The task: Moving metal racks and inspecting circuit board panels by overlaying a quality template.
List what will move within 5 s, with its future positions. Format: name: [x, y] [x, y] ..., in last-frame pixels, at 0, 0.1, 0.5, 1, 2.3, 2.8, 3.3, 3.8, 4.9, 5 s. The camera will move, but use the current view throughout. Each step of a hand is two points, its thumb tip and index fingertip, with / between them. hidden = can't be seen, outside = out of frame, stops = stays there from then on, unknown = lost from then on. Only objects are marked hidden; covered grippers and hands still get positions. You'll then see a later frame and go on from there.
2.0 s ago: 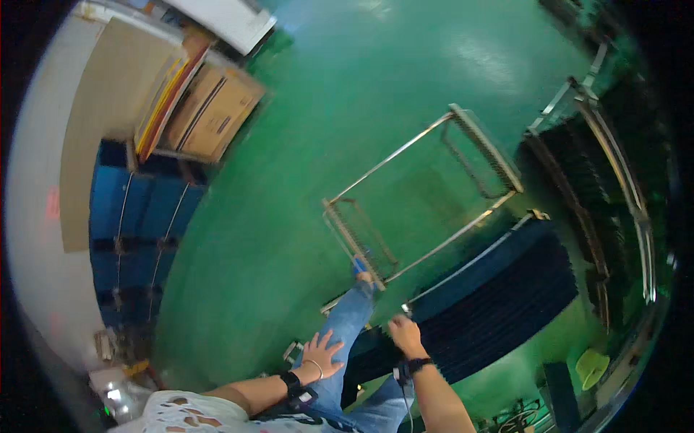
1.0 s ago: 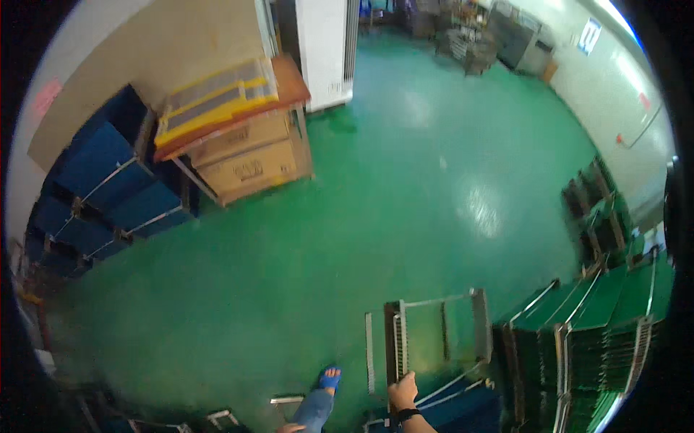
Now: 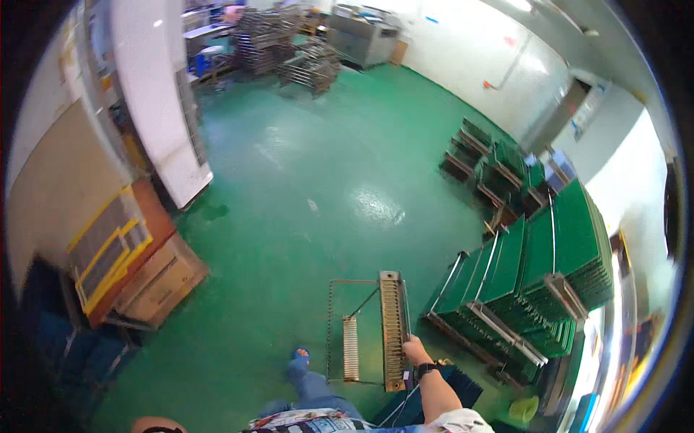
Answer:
empty slotted metal rack: [371, 330] [368, 324] [374, 270] [399, 178] [402, 69] [386, 40] [351, 28] [318, 43] [317, 61] [318, 61]
right hand: [403, 346]/[395, 338] [392, 336]/[389, 332] [400, 276]/[398, 277] [426, 203]/[426, 202] [418, 71]/[415, 73] [398, 34]/[395, 35] [357, 16]/[356, 16] [344, 51]/[342, 51] [351, 79]/[344, 77] [351, 79]/[344, 77]

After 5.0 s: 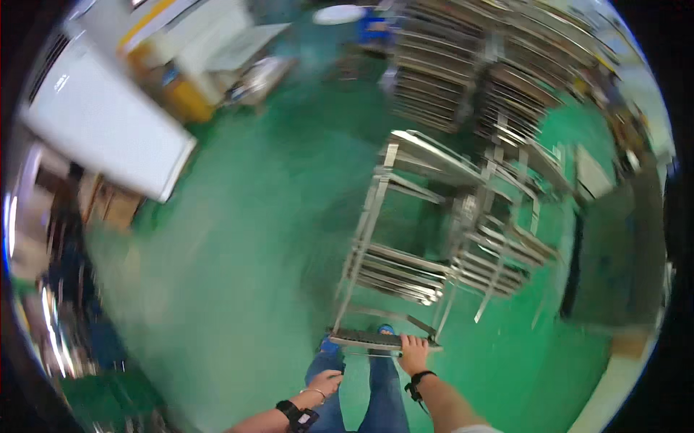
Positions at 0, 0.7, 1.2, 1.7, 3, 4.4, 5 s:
empty slotted metal rack: [403, 244] [418, 276] stops
left hand: [340, 373]/[337, 371] [313, 430]/[314, 424] outside outside outside outside outside
right hand: [398, 354]/[401, 334] outside outside outside outside outside outside

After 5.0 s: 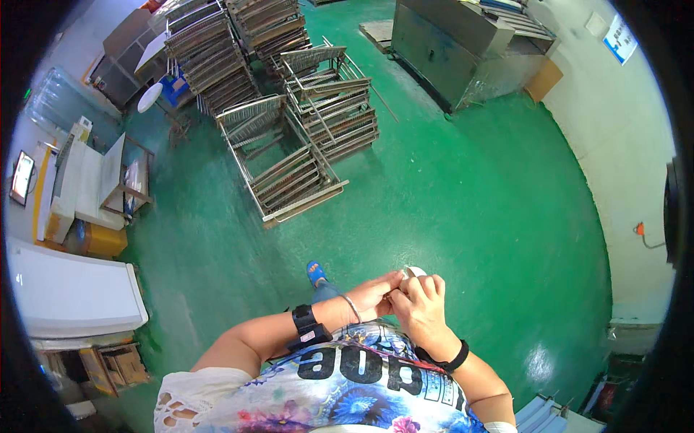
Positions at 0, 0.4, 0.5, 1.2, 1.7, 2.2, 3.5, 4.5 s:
white earbud case: [410, 277] [407, 289] [406, 289] [410, 291] [408, 293] [404, 297] hidden hidden
left hand: [397, 272]/[411, 276] [396, 275]/[413, 275] [396, 277]/[414, 277] [395, 275]/[412, 280] [398, 277]/[413, 286] [398, 281]/[409, 288] [285, 391]/[288, 390] outside
right hand: [396, 302]/[396, 295] [417, 290]/[422, 288] [415, 290]/[419, 289] [430, 287]/[430, 268] [425, 295]/[430, 273] [423, 293]/[413, 280] [243, 355]/[240, 351] [164, 431]/[165, 429]

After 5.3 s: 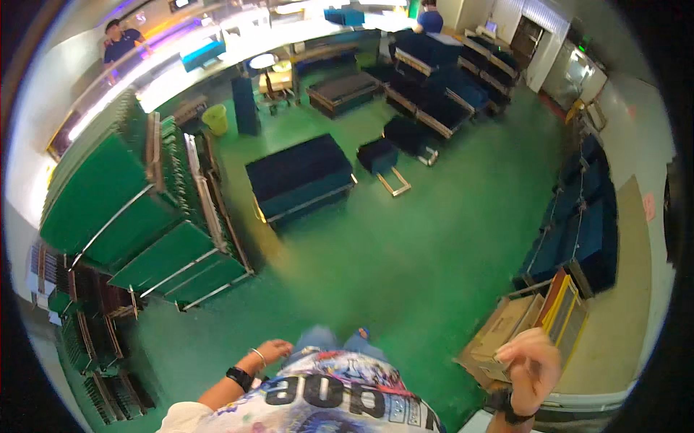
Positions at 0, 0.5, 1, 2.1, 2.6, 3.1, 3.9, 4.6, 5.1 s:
left hand: [289, 346]/[291, 348] [286, 314]/[287, 315] [336, 185]/[333, 188] [326, 138]/[327, 143] [309, 138]/[312, 142] [304, 108]/[306, 116] [366, 129]/[367, 128] [365, 139]/[364, 140] [367, 139]/[366, 141]
right hand: [505, 366]/[500, 369] [467, 92]/[460, 79] [477, 59]/[473, 54] [394, 26]/[391, 26] [349, 29]/[347, 30] [310, 35]/[308, 37] [300, 131]/[301, 132] [333, 165]/[332, 166] [312, 154]/[313, 157]

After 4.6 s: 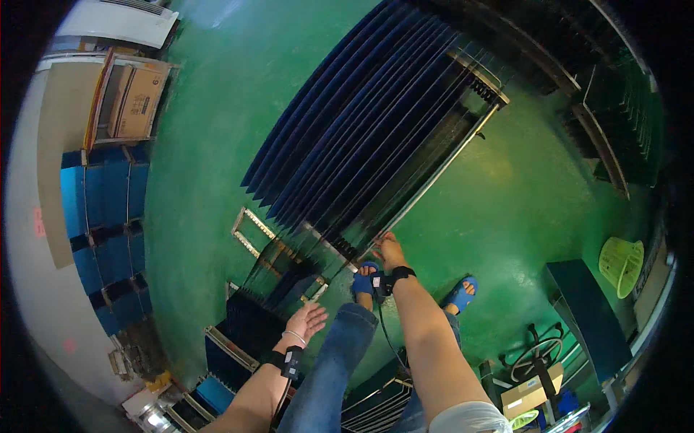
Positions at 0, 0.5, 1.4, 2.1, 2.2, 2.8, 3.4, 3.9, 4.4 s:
metal rack loaded with dark blue panels: [369, 130] [405, 149] [486, 185] stops
round metal swivel stool: [560, 427] [560, 427] [560, 427] [555, 410] [554, 414] [510, 413] [493, 397] [485, 384] [495, 384]
left hand: [308, 304]/[318, 306] [295, 301]/[309, 302] [390, 331]/[384, 331] [351, 302]/[345, 301] [342, 284]/[335, 283] [439, 319]/[428, 313] [493, 352]/[458, 344] [477, 351]/[440, 335] [482, 352]/[465, 328]
right hand: [377, 238]/[377, 234] [429, 246]/[426, 240] [537, 324]/[532, 317] [525, 403]/[530, 392] [520, 400]/[526, 388] [455, 388]/[456, 371] outside outside outside

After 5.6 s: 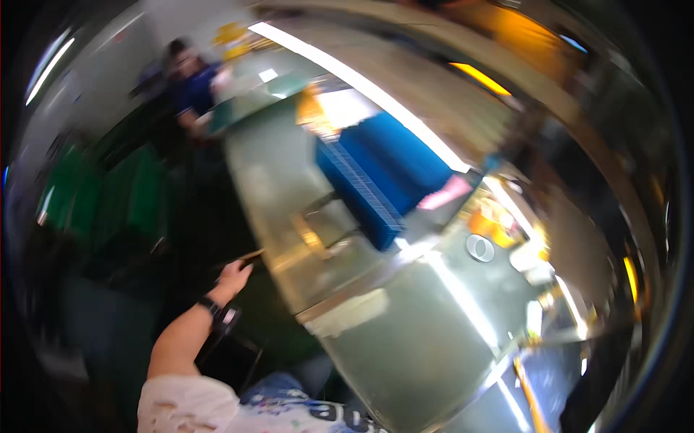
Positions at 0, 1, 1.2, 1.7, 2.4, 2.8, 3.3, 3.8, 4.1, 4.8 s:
blue circuit board panel with film template: [586, 391] [586, 391] [594, 388] [581, 406] outside outside outside outside outside [493, 420]
right hand: outside outside/[546, 425] [580, 422]/[585, 398] outside outside outside outside outside outside outside

